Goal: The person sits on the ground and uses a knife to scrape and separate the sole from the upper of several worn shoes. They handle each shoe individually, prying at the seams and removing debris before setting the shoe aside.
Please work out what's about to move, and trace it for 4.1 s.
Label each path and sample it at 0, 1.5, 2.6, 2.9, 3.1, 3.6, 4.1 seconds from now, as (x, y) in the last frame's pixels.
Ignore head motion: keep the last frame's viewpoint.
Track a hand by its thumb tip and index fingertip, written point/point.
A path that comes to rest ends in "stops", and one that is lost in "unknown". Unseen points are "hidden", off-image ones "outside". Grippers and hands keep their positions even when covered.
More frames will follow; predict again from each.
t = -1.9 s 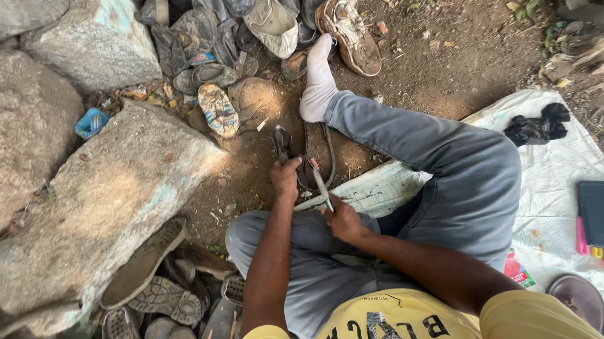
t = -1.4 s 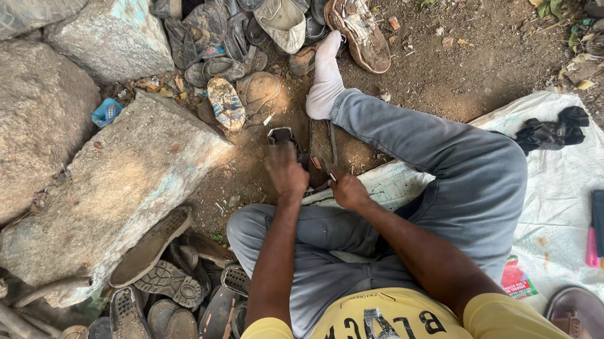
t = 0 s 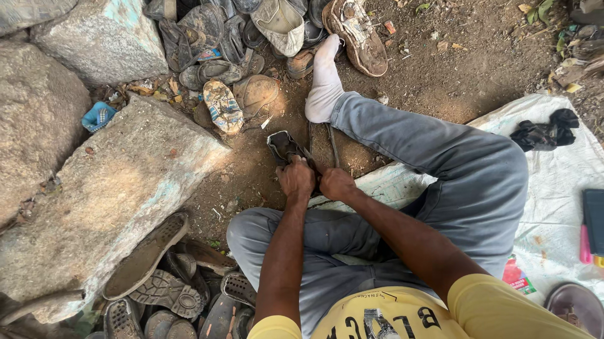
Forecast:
knife: (318, 172) (315, 173) hidden hidden hidden (331, 191) (334, 182)
dark worn shoe: (288, 151) (285, 155) (279, 169) (282, 173) (292, 176) (303, 181) (284, 192)
left hand: (303, 162)/(296, 161) (298, 162)/(295, 164) (299, 166)/(294, 172) (299, 167)/(292, 172) (297, 167)/(290, 172) (302, 171)/(294, 174) (277, 179)/(265, 178)
right hand: (324, 181)/(331, 184) (328, 191)/(322, 169) (319, 185)/(313, 178) (323, 187)/(319, 178) (333, 197)/(325, 176) (347, 205)/(332, 179) (348, 202)/(343, 182)

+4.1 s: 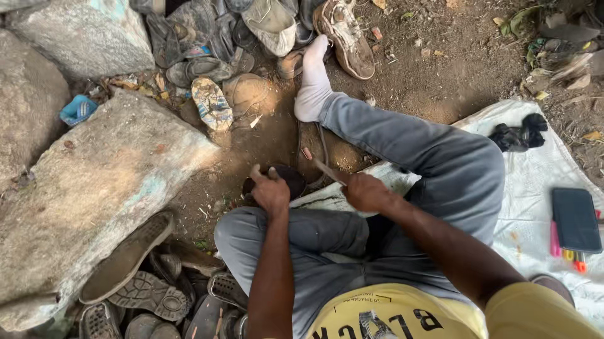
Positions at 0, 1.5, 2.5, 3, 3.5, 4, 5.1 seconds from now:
knife: (330, 173) hidden (335, 139) (323, 156) (322, 170) (321, 168) (336, 151)
small patterned shoe: (211, 104) (211, 104) (211, 104) (211, 104) (211, 104) (228, 101) (306, 130)
left hand: (272, 168)/(259, 166) outside (334, 119)/(320, 123) (323, 126)/(314, 130) (271, 108)/(251, 85) (250, 113)/(229, 101) (310, 144)/(299, 133)
right hand: (343, 193)/(339, 173) (325, 180)/(323, 169) (348, 164)/(346, 154) (340, 175)/(343, 175) (331, 182)/(333, 174) (328, 181)/(336, 176) (338, 163)/(340, 147)

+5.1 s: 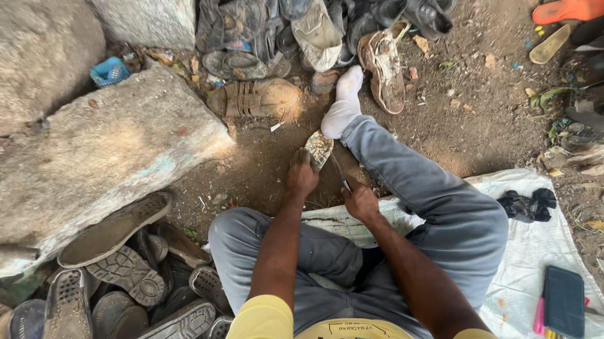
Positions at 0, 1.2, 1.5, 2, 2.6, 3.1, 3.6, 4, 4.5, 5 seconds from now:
knife: (343, 177) (342, 171) (327, 151) (318, 144) (326, 155) (318, 150) (334, 162) (328, 159) (328, 160) (332, 164)
left hand: (317, 164)/(308, 152) (318, 160)/(316, 158) (317, 159)/(315, 158) (317, 158)/(316, 159) (315, 158)/(315, 157) (316, 159)/(315, 159) (319, 161)/(315, 159) (317, 164)/(315, 159) (313, 158)/(313, 157) (310, 153)/(308, 153)
right hand: (343, 189)/(347, 174) (342, 180)/(345, 165) (331, 162)/(328, 150) (328, 158)/(324, 145) (333, 170)/(332, 157) (329, 167)/(325, 153) (348, 177)/(338, 162) (338, 175)/(333, 158) (347, 184)/(338, 160) (335, 173)/(334, 159)

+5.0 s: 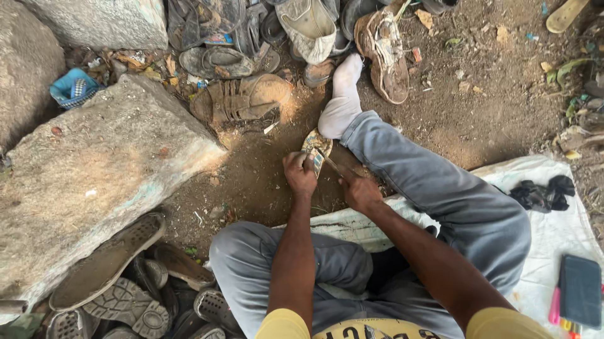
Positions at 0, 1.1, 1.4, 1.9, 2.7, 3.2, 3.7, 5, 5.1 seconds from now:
knife: (335, 169) (319, 205) (321, 202) (335, 203) (353, 201) (340, 204) (338, 209) (342, 205) (342, 201)
small patterned shoe: (315, 152) (317, 164) (321, 159) (330, 157) (334, 155) (331, 163) (331, 165) (337, 168) (339, 169)
left hand: (311, 157)/(309, 158) (304, 159)/(303, 160) (304, 157)/(304, 157) (344, 182)/(331, 152) (347, 168)/(327, 143) (336, 166)/(326, 147) (322, 158)/(320, 143) (322, 155)/(325, 143) (327, 160)/(330, 144)
right hand: (339, 178)/(337, 162) (319, 218)/(324, 207) (318, 209)/(320, 198) (335, 211)/(337, 197) (351, 211)/(357, 194) (337, 207)/(343, 194) (334, 228)/(346, 209) (334, 223)/(349, 202) (338, 209)/(352, 191)

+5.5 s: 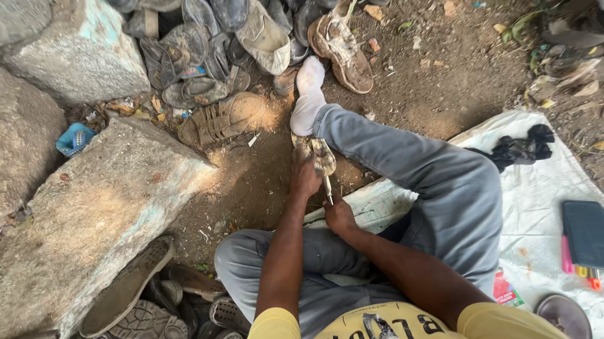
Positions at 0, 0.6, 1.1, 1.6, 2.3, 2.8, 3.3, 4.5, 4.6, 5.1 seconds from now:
knife: (328, 190) (332, 177) (328, 173) (328, 179) (317, 205) (332, 191) (326, 188) (312, 199) stops
small patterned shoe: (317, 155) (295, 165) (294, 161) (296, 162) (294, 156) (283, 165) (300, 163) (276, 175) (278, 177) (271, 171)
left hand: (322, 171)/(312, 147) (315, 173)/(306, 169) (315, 155)/(307, 153) (311, 157)/(307, 161) (297, 153)/(298, 160) (284, 154)/(290, 159) (320, 174)/(299, 175) (292, 159)/(287, 160) (294, 159)/(291, 162) (285, 155)/(295, 167)
right hand: (324, 201)/(333, 188) (334, 185)/(342, 185) (329, 182)/(337, 182) (331, 192)/(335, 173) (319, 220)/(325, 219) (331, 200)/(335, 183) (328, 196)/(336, 196) (316, 212)/(318, 197) (315, 208)/(315, 196) (313, 212)/(316, 202)

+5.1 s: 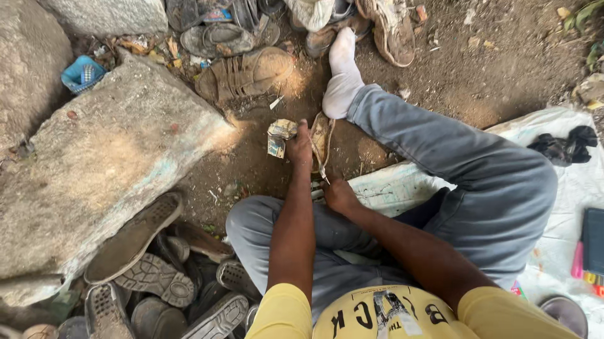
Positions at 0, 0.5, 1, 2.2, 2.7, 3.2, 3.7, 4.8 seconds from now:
knife: (325, 176) (332, 184) (344, 184) hidden (352, 190) (335, 186) (322, 147) (436, 53)
small patterned shoe: (285, 138) (290, 149) (284, 150) (292, 162) (286, 165) (267, 159) (314, 164) hidden
left hand: (303, 124)/(310, 138) (300, 127)/(310, 135) (309, 145)/(302, 151) (305, 171)/(302, 174) (297, 169)/(294, 177) (281, 161)/(277, 158) (305, 151)/(305, 162) (177, 258)/(178, 235)
right hand: (323, 187)/(327, 177) (329, 210)/(338, 190) (343, 198)/(346, 178) (338, 191)/(338, 182) (363, 206)/(356, 184) (354, 208)/(348, 189) (322, 173)/(330, 149) (419, 83)/(430, 69)

